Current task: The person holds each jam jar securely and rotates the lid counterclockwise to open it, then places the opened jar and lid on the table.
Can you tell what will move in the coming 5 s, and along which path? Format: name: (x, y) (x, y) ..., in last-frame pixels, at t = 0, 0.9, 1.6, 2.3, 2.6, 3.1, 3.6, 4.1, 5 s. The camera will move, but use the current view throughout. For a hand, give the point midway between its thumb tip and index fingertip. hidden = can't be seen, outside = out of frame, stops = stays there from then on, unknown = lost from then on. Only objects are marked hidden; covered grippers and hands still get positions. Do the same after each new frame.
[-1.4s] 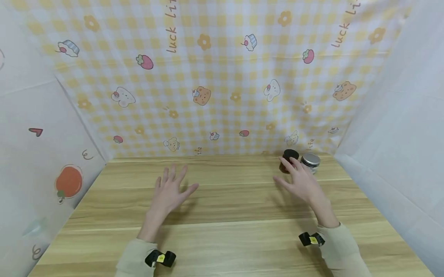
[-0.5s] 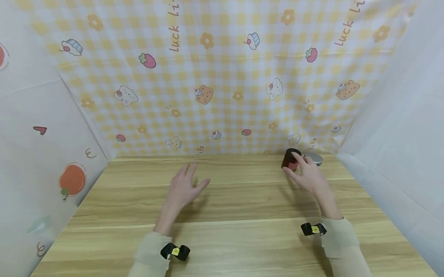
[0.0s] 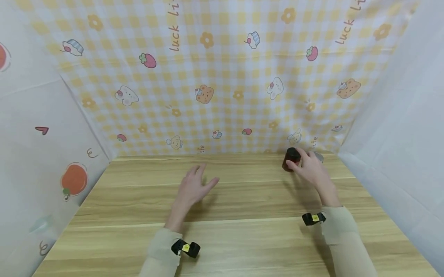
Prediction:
red jam jar: (290, 162) (290, 162) (291, 161) (288, 166) (287, 168) (284, 170) (280, 171) (273, 171) (265, 172)
black jar lid with white lining: (293, 152) (293, 152) (294, 152) (291, 156) (290, 158) (286, 159) (282, 161) (278, 162) (271, 162)
left hand: (209, 171) (225, 170) (236, 170) (246, 170) (252, 171) (259, 172) (270, 172) (277, 174) (271, 174)
right hand: (291, 155) (290, 148) (292, 151) (291, 161) (289, 162) (284, 162) (279, 163) (275, 164) (267, 165)

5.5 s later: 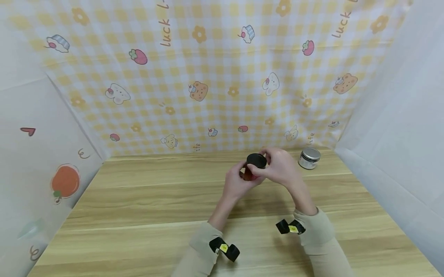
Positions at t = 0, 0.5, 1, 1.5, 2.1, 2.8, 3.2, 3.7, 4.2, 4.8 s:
red jam jar: (251, 170) (241, 170) (234, 173) (227, 176) (226, 177) (228, 186) (228, 192) (227, 200) (226, 201) (224, 187)
black jar lid with white lining: (257, 160) (245, 160) (239, 163) (231, 166) (229, 167) (229, 173) (229, 177) (228, 184) (228, 184) (225, 170)
left hand: (257, 172) (246, 172) (241, 175) (232, 178) (231, 181) (231, 188) (230, 195) (227, 203) (227, 202) (227, 187)
right hand: (252, 163) (241, 163) (234, 166) (226, 169) (225, 170) (224, 175) (224, 179) (224, 186) (225, 185) (229, 171)

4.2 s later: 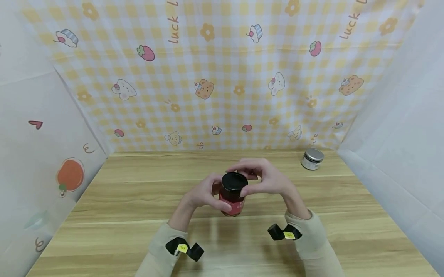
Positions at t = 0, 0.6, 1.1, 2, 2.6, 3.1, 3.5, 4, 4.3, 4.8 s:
red jam jar: (232, 199) (229, 185) (228, 171) (231, 174) (232, 176) (234, 177) (233, 176) (228, 173) (224, 170) (218, 166)
black jar lid with white lining: (234, 182) (230, 168) (232, 160) (238, 163) (238, 166) (238, 167) (241, 164) (244, 159) stops
left hand: (232, 200) (233, 185) (233, 174) (234, 175) (235, 179) (237, 182) (235, 180) (230, 176) (227, 174) (220, 171)
right hand: (231, 183) (235, 170) (232, 163) (233, 167) (234, 169) (235, 170) (236, 166) (240, 160) stops

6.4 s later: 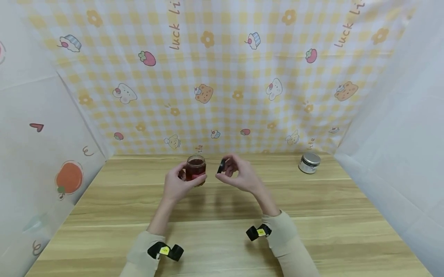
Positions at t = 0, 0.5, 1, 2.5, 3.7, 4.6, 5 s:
red jam jar: (196, 170) (187, 172) (179, 173) (163, 175) (156, 171) (149, 169) (149, 168)
black jar lid with white lining: (222, 166) (213, 171) (203, 173) (186, 178) (175, 177) (172, 172) (171, 171)
left hand: (198, 172) (189, 174) (181, 175) (163, 176) (154, 171) (147, 170) (147, 171)
right hand: (217, 170) (209, 172) (199, 176) (182, 182) (172, 181) (173, 175) (174, 175)

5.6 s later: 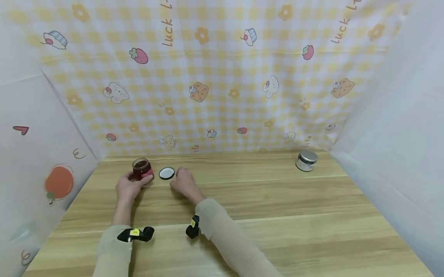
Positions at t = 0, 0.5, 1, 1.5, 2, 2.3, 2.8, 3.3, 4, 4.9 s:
left hand: (139, 176) (135, 175) (131, 168) (136, 160) (150, 159) (157, 159) (169, 160) (178, 162) (197, 163) (217, 167)
right hand: (172, 182) (171, 183) (177, 182) (184, 176) (193, 173) (199, 170) (208, 168) (221, 164) (241, 162) (262, 164)

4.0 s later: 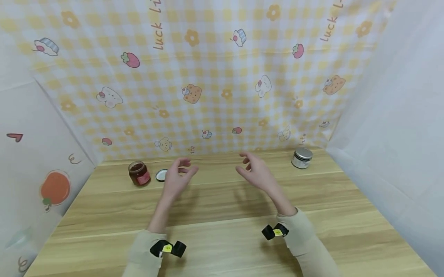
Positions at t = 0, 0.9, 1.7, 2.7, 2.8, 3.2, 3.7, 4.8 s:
left hand: (191, 164) (212, 168) (225, 170) (241, 169) (243, 169) (248, 170) (253, 171) (265, 171)
right hand: (235, 162) (257, 163) (275, 155) (292, 151) (294, 151) (299, 152) (300, 152) (297, 157)

